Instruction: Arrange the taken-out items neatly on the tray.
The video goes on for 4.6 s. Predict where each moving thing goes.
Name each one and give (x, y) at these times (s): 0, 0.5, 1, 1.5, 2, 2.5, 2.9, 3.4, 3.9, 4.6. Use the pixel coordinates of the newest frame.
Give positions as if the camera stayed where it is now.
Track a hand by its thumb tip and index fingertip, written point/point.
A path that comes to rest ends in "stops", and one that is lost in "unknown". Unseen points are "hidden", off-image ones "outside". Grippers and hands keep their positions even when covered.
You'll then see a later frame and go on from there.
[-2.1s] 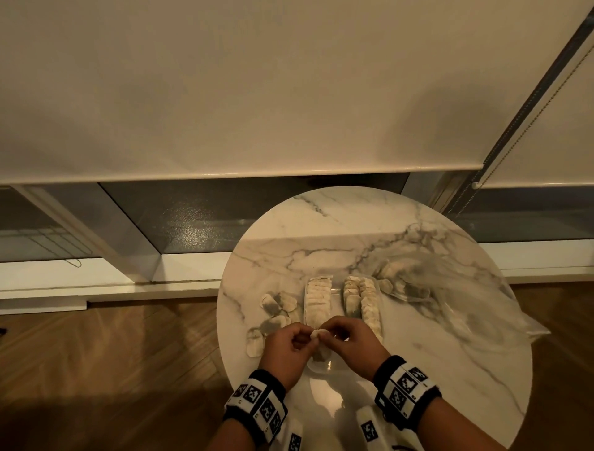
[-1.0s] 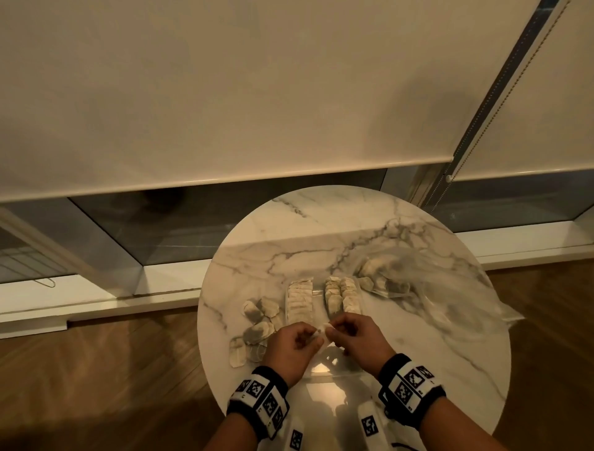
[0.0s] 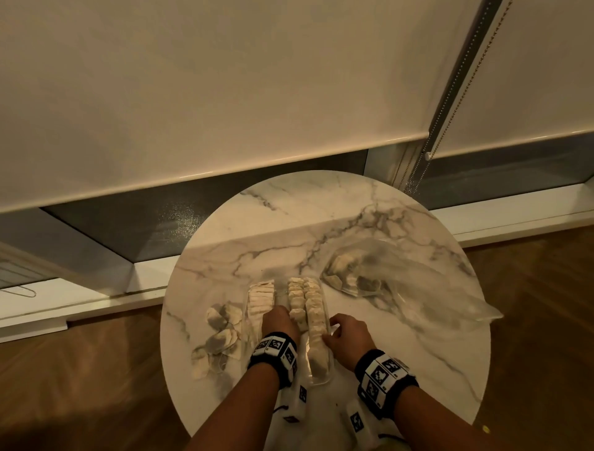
small white tea bag: (200, 363) (200, 363) (200, 363) (200, 363) hidden hidden hidden (204, 371) (226, 356) (252, 356)
left hand: (292, 316)/(291, 322) (297, 309)/(294, 312) (301, 298)/(290, 291) (295, 297)/(283, 282) (230, 329)/(229, 327) (209, 377)/(202, 361) (205, 360)/(199, 345) (198, 370)/(195, 368) (223, 361)/(223, 353) (228, 356)/(226, 348)
right hand: (323, 333)/(327, 323) (324, 334)/(326, 324) (321, 337)/(324, 328) (322, 335)/(326, 326) (326, 343)/(330, 335) (319, 345)/(328, 337) (322, 343)/(330, 337) (320, 344)/(330, 335) (289, 330)/(297, 322) (252, 356)/(259, 362)

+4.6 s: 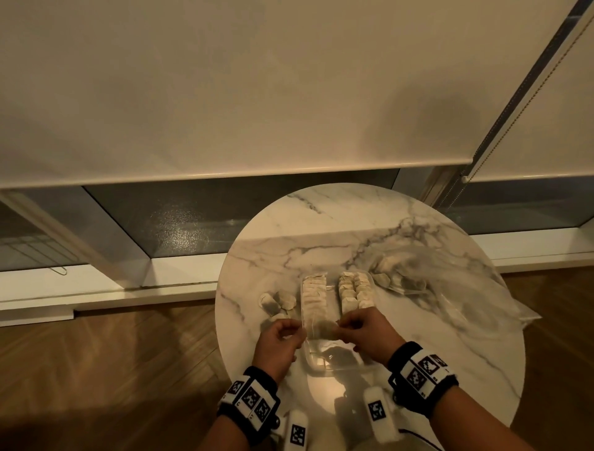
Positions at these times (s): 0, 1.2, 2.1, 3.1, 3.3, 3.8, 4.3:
small white tea bag: (328, 329) (350, 331) (348, 321) (362, 323) (349, 317) (352, 313) (353, 313)
left hand: (304, 328)/(301, 322) (301, 327)/(302, 323) (331, 331)/(329, 319) (355, 322)/(356, 323) (342, 315)/(342, 320) (346, 313)/(344, 317) (352, 311)/(348, 312)
right hand: (330, 329)/(335, 335) (346, 330)/(348, 334) (358, 313)/(360, 317) (372, 322)/(370, 319) (381, 323)/(384, 307) (382, 330)/(382, 323) (382, 331)/(383, 323)

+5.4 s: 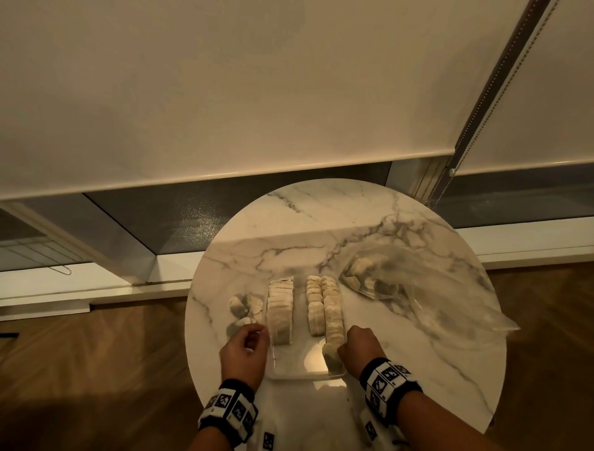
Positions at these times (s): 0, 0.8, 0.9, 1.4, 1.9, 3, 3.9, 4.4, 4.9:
small white tea bag: hidden (234, 327) (233, 326) (269, 344) (297, 329) (262, 343) (271, 342) (308, 341) (316, 327)
left hand: (264, 332)/(265, 330) (238, 332)/(235, 329) (239, 330)/(233, 330) (280, 358)/(277, 345) (262, 346)/(259, 335) (272, 345)/(275, 346) (278, 340)/(277, 349) (306, 333)/(308, 340) (312, 325)/(309, 328)
right hand: (347, 344)/(350, 341) (344, 345)/(350, 342) (341, 345)/(350, 342) (279, 335)/(279, 333) (299, 323)/(301, 327) (273, 339)/(276, 342) (328, 332)/(330, 324) (340, 345)/(344, 337) (342, 345)/(344, 336)

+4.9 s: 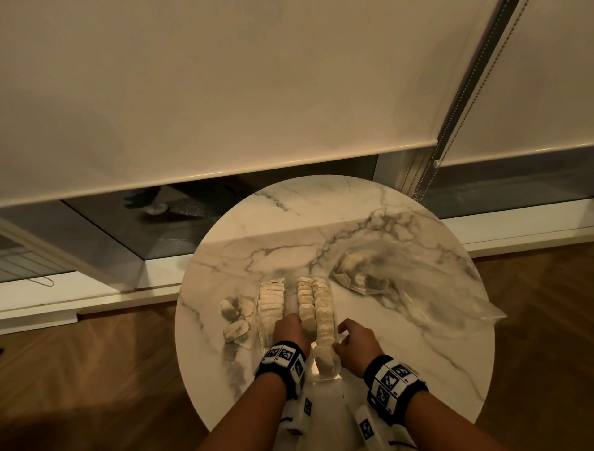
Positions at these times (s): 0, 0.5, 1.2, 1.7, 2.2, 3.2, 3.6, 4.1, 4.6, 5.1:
small white tea bag: (236, 330) (236, 330) (236, 330) (236, 330) (236, 330) (237, 329) (237, 330) (262, 339) (277, 334) (302, 335)
left hand: (304, 325)/(301, 328) (302, 328)/(299, 330) (300, 346)/(303, 343) (308, 355)/(305, 351) (312, 356)/(314, 354) (233, 337)/(227, 328) (232, 334)/(228, 332) (263, 350)/(260, 341) (263, 350)/(259, 338) (251, 344)/(253, 341)
right hand: (335, 342)/(337, 334) (333, 344)/(335, 334) (331, 344)/(333, 334) (331, 343)/(332, 334) (331, 344)/(333, 335) (344, 348)/(349, 345) (341, 349)/(346, 345) (291, 319)/(292, 315) (285, 327)/(286, 328) (302, 330)/(302, 334)

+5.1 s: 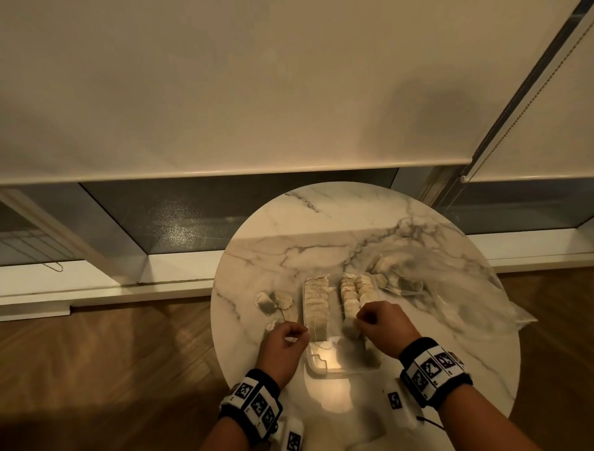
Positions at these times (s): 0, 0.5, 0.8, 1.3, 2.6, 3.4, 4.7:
small white tea bag: (351, 327) (341, 333) (379, 329) (382, 347) (351, 331) stops
left hand: (306, 333)/(306, 330) (341, 334)/(344, 332) (348, 333)/(346, 324) (383, 349)/(388, 348) (348, 326)/(344, 334) (352, 326)/(345, 323) (355, 335)/(349, 331)
right hand: (355, 322)/(355, 326) (345, 327)/(348, 329) (374, 320)/(378, 326) (383, 340)/(383, 342) (382, 344)/(384, 343) (384, 354)/(384, 345) (383, 350)/(385, 347)

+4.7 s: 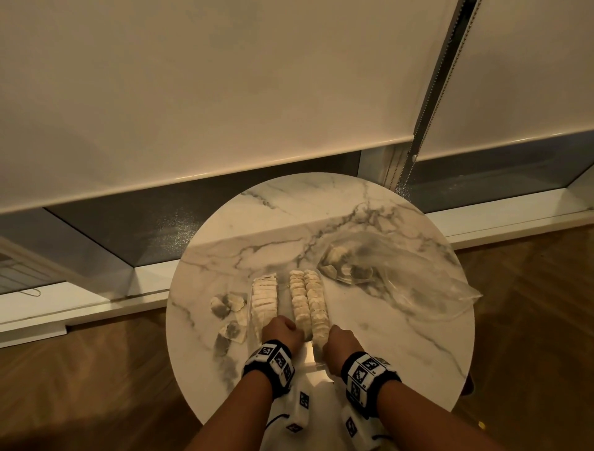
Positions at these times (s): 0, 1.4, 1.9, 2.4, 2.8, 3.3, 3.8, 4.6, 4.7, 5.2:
small white tea bag: (222, 345) (218, 349) (216, 356) (213, 349) (231, 338) (272, 334) (268, 338) (298, 328) stops
left hand: (301, 330)/(296, 327) (222, 351)/(217, 351) (222, 354)/(208, 350) (216, 358)/(210, 359) (230, 344)/(229, 337) (238, 342)/(237, 335) (267, 339)/(270, 339) (293, 323)/(292, 327) (292, 322)/(292, 325) (295, 327)/(292, 324)
right hand: (328, 342)/(332, 339) (319, 338)/(329, 334) (315, 319)/(332, 305) (263, 328)/(262, 320) (237, 329)/(240, 332) (276, 319)/(276, 324) (285, 321)/(284, 319) (326, 331)/(331, 331) stops

